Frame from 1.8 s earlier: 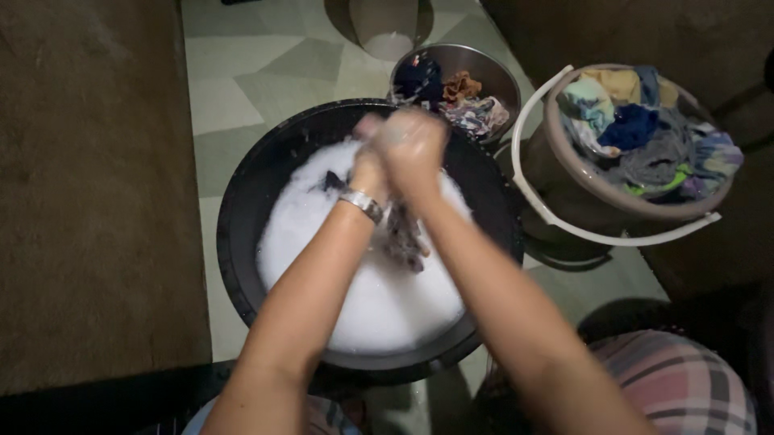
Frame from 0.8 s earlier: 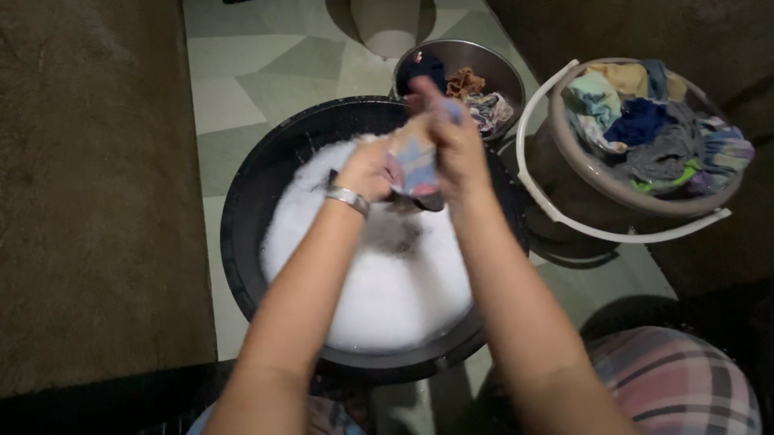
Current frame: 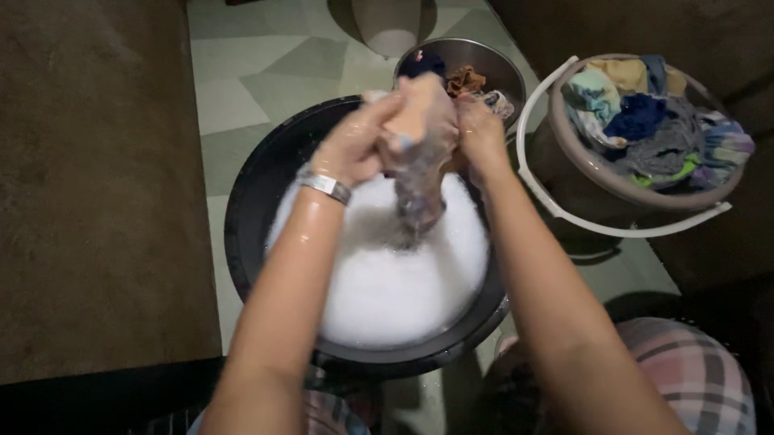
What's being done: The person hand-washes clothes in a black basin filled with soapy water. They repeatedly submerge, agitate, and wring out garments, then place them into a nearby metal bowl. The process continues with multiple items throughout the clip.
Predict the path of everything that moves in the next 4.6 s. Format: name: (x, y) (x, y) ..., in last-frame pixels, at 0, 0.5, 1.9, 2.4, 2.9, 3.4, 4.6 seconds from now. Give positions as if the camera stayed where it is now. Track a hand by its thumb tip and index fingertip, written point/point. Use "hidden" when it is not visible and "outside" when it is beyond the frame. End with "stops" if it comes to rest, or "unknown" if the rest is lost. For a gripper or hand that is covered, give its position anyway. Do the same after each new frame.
peach and blue patterned garment: (421, 147) (430, 161) (408, 200) (406, 191) (403, 194) (410, 162) (421, 132)
left hand: (400, 95)/(419, 104) (377, 207)/(373, 201) (420, 130)/(425, 139) (383, 101)/(418, 114) (419, 132)/(428, 141) (396, 110)/(406, 112) (355, 144)/(346, 126)
right hand: (462, 102)/(456, 99) (517, 22)/(498, 43) (412, 121)/(416, 118) (382, 108)/(390, 117) (377, 113)/(405, 136) (449, 85)/(432, 81) (473, 45)/(463, 57)

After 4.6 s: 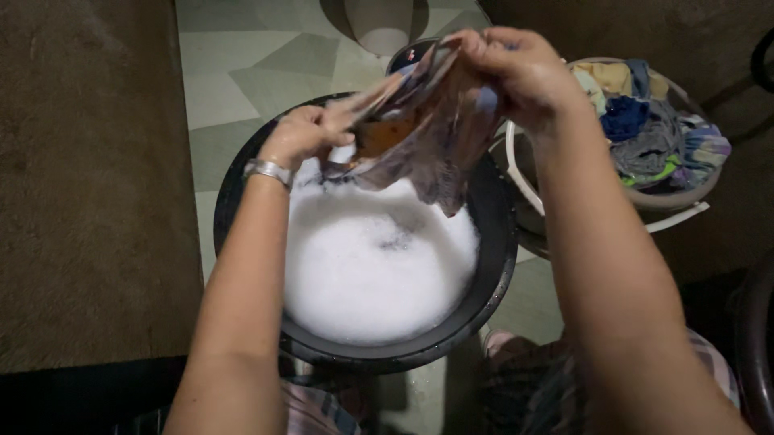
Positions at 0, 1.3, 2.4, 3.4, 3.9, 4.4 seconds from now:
peach and blue patterned garment: (417, 127) (417, 126) (393, 160) (393, 150) (405, 181) (412, 163)
left hand: (351, 138)/(342, 121) (334, 93)/(366, 103) (385, 120)/(403, 128) (319, 62)/(398, 93) (407, 138)/(411, 144) (379, 109)/(401, 118)
right hand: (471, 39)/(461, 52) (508, 44)/(512, 20) (396, 133)/(395, 114) (397, 188)/(395, 179) (389, 91)/(410, 121) (441, 86)/(441, 113)

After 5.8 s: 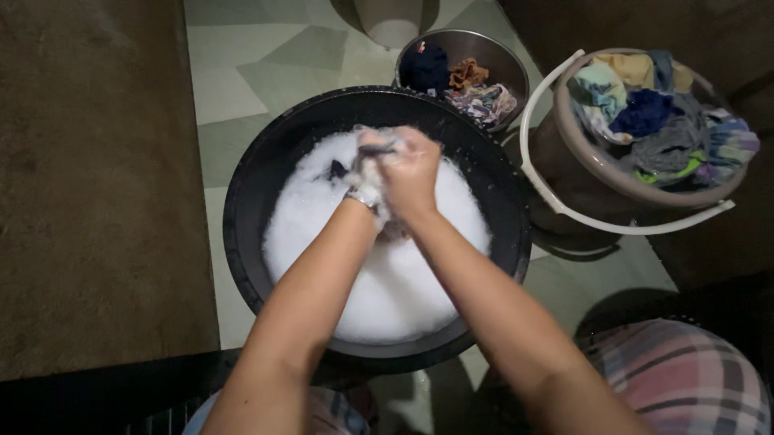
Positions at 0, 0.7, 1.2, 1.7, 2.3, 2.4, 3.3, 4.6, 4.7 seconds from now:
peach and blue patterned garment: (377, 175) (399, 131) (399, 150) (395, 218) (401, 220) (401, 220) (404, 167) (401, 182) (400, 182)
left hand: (403, 123)/(414, 128) (390, 64)/(410, 68) (362, 107)/(368, 105) (388, 209)/(384, 194) (390, 211)/(385, 206) (384, 200)/(381, 198) (388, 107)/(401, 122) (395, 93)/(405, 102) (400, 102)/(407, 114)
right hand: (403, 145)/(405, 135) (454, 152)/(447, 139) (468, 131)/(459, 131) (403, 214)/(399, 188) (404, 210)/(401, 211) (414, 189)/(408, 192) (427, 95)/(423, 78) (395, 82)/(389, 74) (389, 67)/(393, 73)

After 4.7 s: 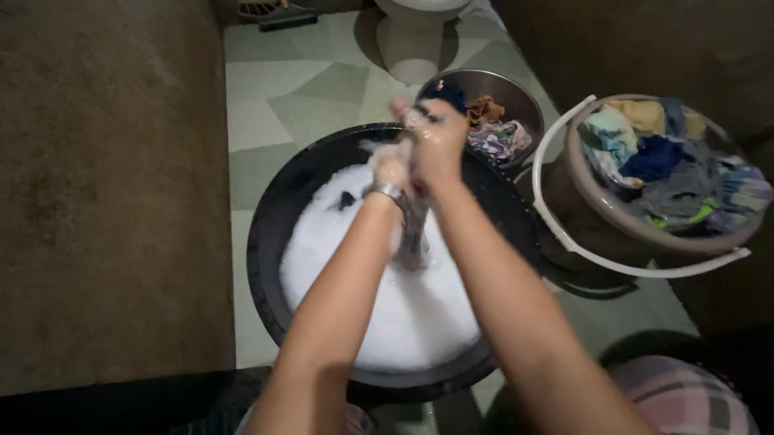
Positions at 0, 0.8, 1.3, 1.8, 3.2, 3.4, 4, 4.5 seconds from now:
peach and blue patterned garment: (412, 205) (413, 170) (440, 195) (424, 160) (440, 148) (416, 174) (421, 197) (430, 181)
left hand: (415, 131)/(422, 141) (378, 101)/(365, 113) (422, 114)/(450, 130) (378, 104)/(396, 107) (455, 209)/(432, 215) (460, 198)/(444, 197) (422, 164)/(427, 171) (418, 119)/(429, 141)
right hand: (406, 103)/(409, 108) (475, 88)/(464, 116) (396, 112)/(408, 117) (446, 169)/(444, 157) (458, 48)/(446, 50) (424, 91)/(421, 71) (422, 119)/(436, 136) (443, 129)/(439, 128)

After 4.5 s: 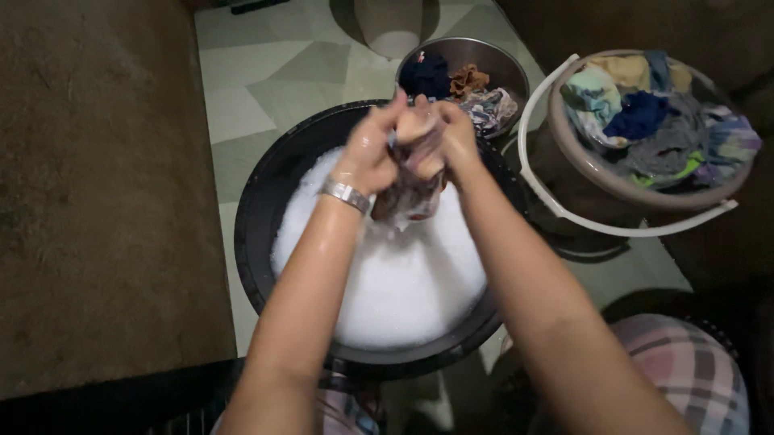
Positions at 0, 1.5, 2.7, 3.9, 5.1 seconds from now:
peach and blue patterned garment: (414, 163) (393, 147) (381, 194) (409, 183) (409, 169)
left hand: (396, 100)/(409, 121) (350, 85)/(391, 80) (397, 127)/(410, 135) (403, 126)/(410, 129) (392, 125)/(408, 133)
right hand: (423, 108)/(419, 107) (433, 159)/(430, 149) (362, 132)/(379, 145) (371, 101)/(392, 118) (418, 85)/(442, 84)

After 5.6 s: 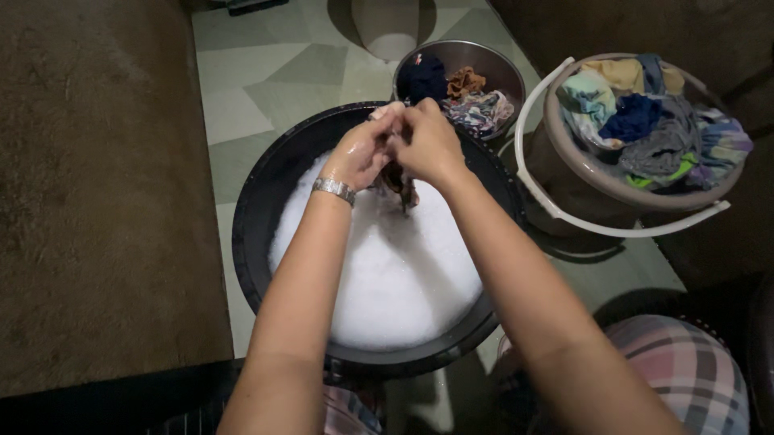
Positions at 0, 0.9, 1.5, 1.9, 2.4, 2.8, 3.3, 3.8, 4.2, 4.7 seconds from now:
peach and blue patterned garment: (397, 163) (397, 148) (396, 168) (404, 205) (420, 154) (427, 154) (409, 165) (420, 183) (418, 175) (409, 157)
left hand: (391, 112)/(404, 111) (438, 170)/(428, 168) (399, 130)/(413, 133) (402, 139)/(412, 144) (411, 87)/(424, 90) (433, 192)/(434, 160) (397, 97)/(410, 104) (422, 138)/(433, 145) (420, 116)/(428, 125) (386, 116)/(407, 119)
right hand: (393, 138)/(401, 129) (362, 56)/(364, 54) (392, 136)/(396, 133) (373, 130)/(397, 145) (456, 104)/(429, 110) (448, 80)/(445, 82) (423, 158)/(419, 142) (406, 105)/(419, 125) (444, 94)/(461, 87) (410, 116)/(404, 110)

